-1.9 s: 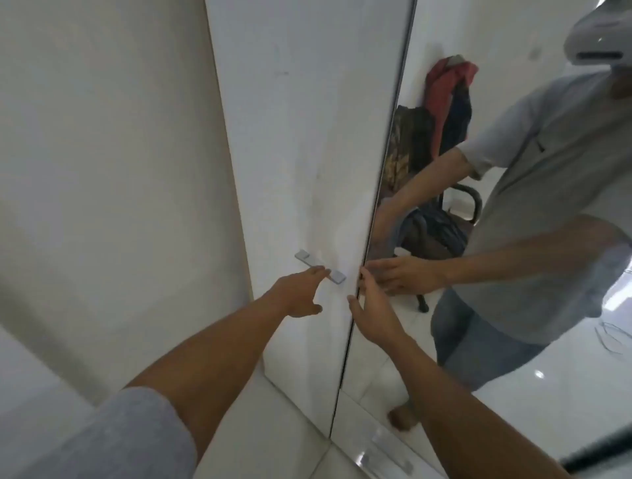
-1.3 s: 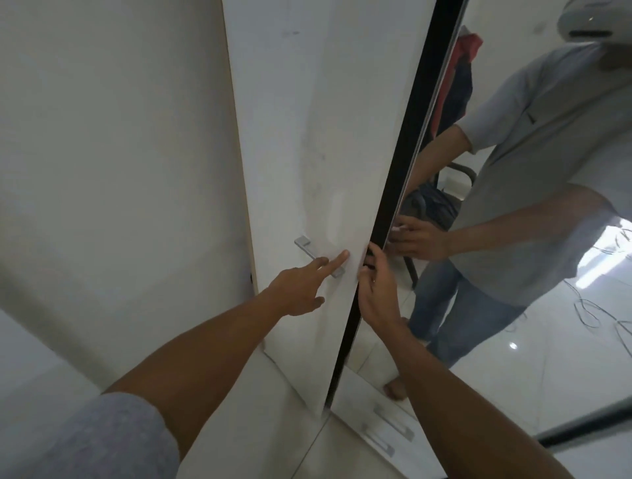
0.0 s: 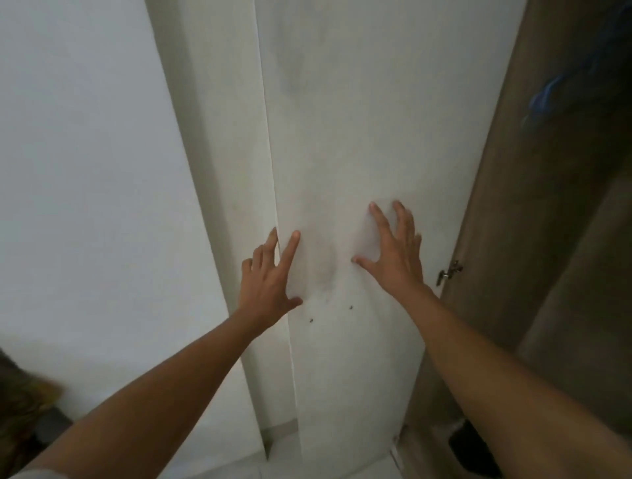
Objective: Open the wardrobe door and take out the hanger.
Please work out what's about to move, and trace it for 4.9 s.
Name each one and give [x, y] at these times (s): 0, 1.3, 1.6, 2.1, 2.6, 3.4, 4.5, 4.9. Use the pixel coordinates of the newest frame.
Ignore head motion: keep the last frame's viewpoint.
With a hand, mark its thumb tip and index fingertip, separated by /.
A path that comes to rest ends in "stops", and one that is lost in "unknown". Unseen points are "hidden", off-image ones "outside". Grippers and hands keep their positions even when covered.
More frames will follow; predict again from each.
white wardrobe door: [370, 217] [460, 10] stops
blue plastic hanger: [578, 84] [578, 84] [578, 84] [601, 77] [600, 77] [608, 66] [94, 227] outside
left hand: [304, 304]/[291, 232] [457, 155]/[480, 84] [547, 104]/[578, 30] [589, 103]/[604, 47] [568, 104]/[609, 39] [558, 101]/[604, 24] [13, 333]/outside unknown
right hand: [354, 258]/[374, 206] [475, 136]/[518, 77] [545, 110]/[612, 43] [585, 90]/[622, 51] [580, 108]/outside [573, 107]/outside [99, 315]/[86, 113] unknown

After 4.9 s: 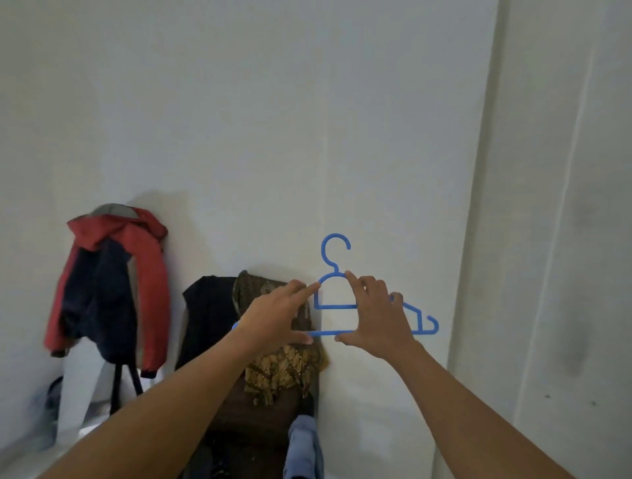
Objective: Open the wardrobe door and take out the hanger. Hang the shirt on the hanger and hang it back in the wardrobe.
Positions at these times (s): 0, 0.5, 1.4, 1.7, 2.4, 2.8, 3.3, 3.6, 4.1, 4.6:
blue plastic hanger: [336, 305] [285, 317] [293, 298] [292, 299] [285, 302] [286, 300] [283, 300] stops
brown batik shirt: [276, 346] [276, 346] [276, 346] [276, 326] [272, 330] [272, 328] [271, 329] [267, 337] [267, 335] [267, 330]
left hand: [316, 334]/[319, 276] [269, 345]/[270, 300] [263, 287]/[257, 278] [257, 285]/[252, 280] [248, 304]/[244, 306] [248, 283]/[243, 276] [238, 301]/[239, 289] [238, 303]/[221, 281] [235, 284]/[220, 278] [235, 287]/[241, 282]
right hand: [332, 334]/[349, 271] [283, 343]/[295, 290] [290, 320]/[296, 285] [290, 322]/[295, 287] [288, 326]/[289, 290] [287, 324]/[291, 289] [284, 323]/[287, 288] stops

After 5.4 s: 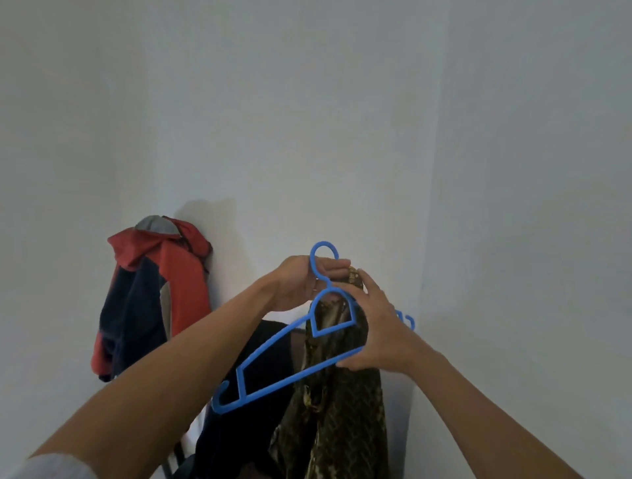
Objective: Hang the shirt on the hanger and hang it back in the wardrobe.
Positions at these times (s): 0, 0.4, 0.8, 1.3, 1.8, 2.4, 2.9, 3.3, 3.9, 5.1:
blue plastic hanger: [333, 328] [338, 283] [328, 207] [311, 178] [316, 202] [309, 192] [300, 189] [302, 184] [263, 173] [163, 145]
brown batik shirt: [341, 400] [342, 374] [338, 332] [297, 318] [265, 303] [256, 280] [236, 277] [198, 289] [187, 272] [115, 297]
left hand: [324, 269]/[347, 270] [333, 254]/[340, 228] [286, 267]/[280, 256] [230, 224]/[250, 207] [208, 191]/[233, 158] [200, 166]/[234, 142] [187, 164]/[212, 139] [209, 180]/[223, 157] [241, 160]/[230, 136] [153, 186]/[132, 94]
right hand: [336, 362]/[334, 280] [339, 320]/[343, 236] [327, 254]/[338, 158] [302, 222]/[322, 133] [315, 240]/[330, 168] [301, 229]/[320, 171] [289, 227]/[322, 160] [287, 213]/[328, 155] [240, 196]/[287, 143] [291, 207]/[296, 194]

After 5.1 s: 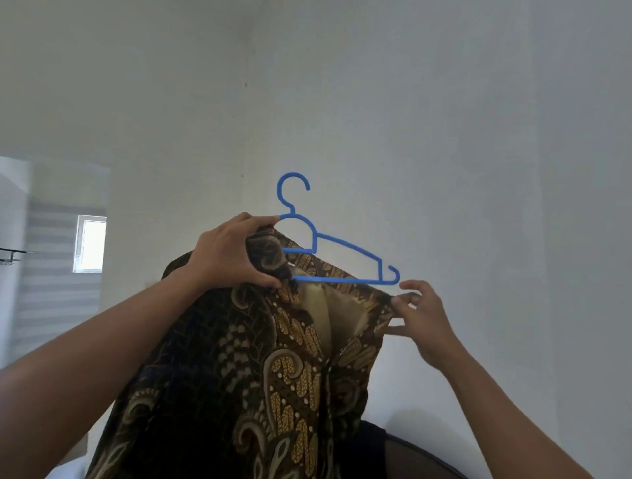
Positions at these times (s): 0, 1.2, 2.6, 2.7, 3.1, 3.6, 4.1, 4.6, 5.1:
blue plastic hanger: [293, 251] [336, 280] [334, 278] [330, 274] [329, 271] [397, 285] hidden hidden hidden
brown batik shirt: [257, 375] [326, 395] [331, 405] [324, 405] [327, 405] [401, 449] hidden hidden hidden
left hand: [284, 282]/[277, 217] [322, 307]/[317, 241] [321, 311]/[319, 237] [314, 309]/[313, 233] [316, 314]/[313, 227] [382, 337]/[371, 232] unknown
right hand: [392, 300]/[396, 288] [331, 245]/[319, 220] [327, 256]/[329, 222] [357, 249]/[360, 212] [345, 298]/[362, 234] [410, 343]/[434, 238] unknown

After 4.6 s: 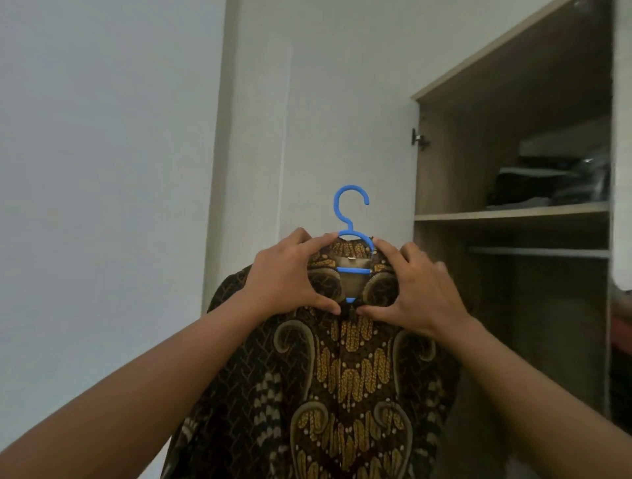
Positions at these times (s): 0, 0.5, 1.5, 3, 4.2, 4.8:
blue plastic hanger: [353, 270] [452, 300] [508, 275] [521, 280] stops
brown batik shirt: [331, 380] [434, 396] [504, 361] [511, 362] stops
left hand: [344, 310]/[337, 232] [446, 327]/[438, 270] [501, 295]/[503, 253] [456, 276]/[458, 268] [455, 254]/[459, 247] [438, 276]/[451, 250]
right hand: [357, 307]/[376, 238] [456, 330]/[471, 279] [512, 300]/[525, 264] [475, 270]/[468, 264] [454, 288]/[470, 245] [452, 285]/[467, 243]

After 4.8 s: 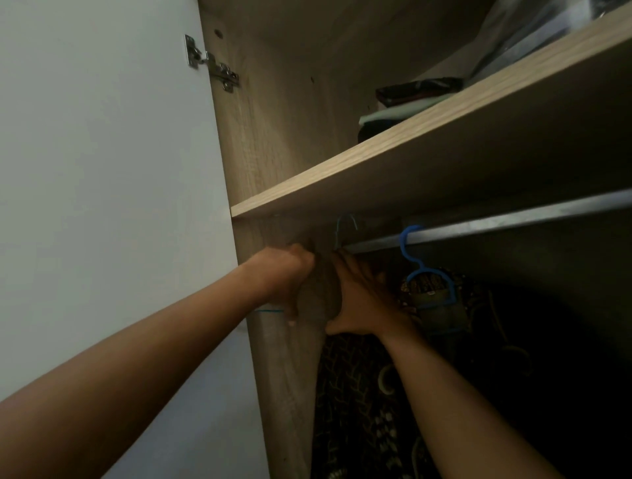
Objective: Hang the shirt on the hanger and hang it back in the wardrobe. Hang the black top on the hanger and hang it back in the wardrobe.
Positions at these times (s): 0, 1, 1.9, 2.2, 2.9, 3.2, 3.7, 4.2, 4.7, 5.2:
teal wire hanger: [331, 286] [9, 435] hidden hidden hidden hidden hidden hidden hidden hidden
left hand: [293, 321]/[309, 264] outside unknown
right hand: [323, 329]/[332, 247] outside/[43, 304] unknown

